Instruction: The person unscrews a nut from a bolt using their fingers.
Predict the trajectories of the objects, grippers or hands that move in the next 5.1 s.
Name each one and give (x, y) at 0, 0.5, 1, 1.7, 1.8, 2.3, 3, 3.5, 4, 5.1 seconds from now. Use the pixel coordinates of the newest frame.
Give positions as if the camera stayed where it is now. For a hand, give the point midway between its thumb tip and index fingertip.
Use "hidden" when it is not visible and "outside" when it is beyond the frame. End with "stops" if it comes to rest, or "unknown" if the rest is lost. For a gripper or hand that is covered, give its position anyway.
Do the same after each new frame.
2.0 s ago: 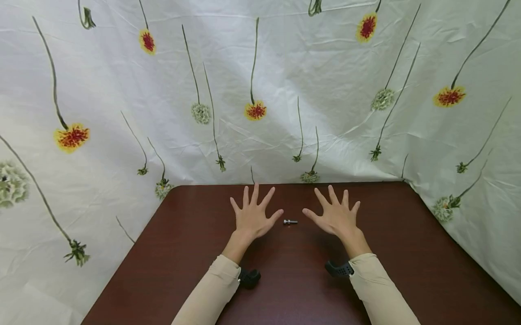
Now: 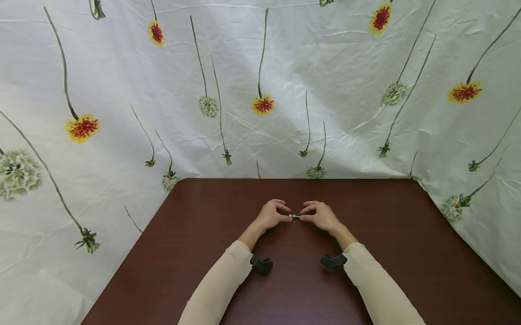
silver metal bolt: (296, 218) (295, 216) (296, 207) (297, 193) stops
small silver hex nut: (294, 218) (294, 216) (295, 207) (295, 193) stops
left hand: (282, 215) (282, 215) (284, 207) (283, 193) stops
right hand: (289, 215) (289, 216) (290, 207) (289, 193) (288, 193) stops

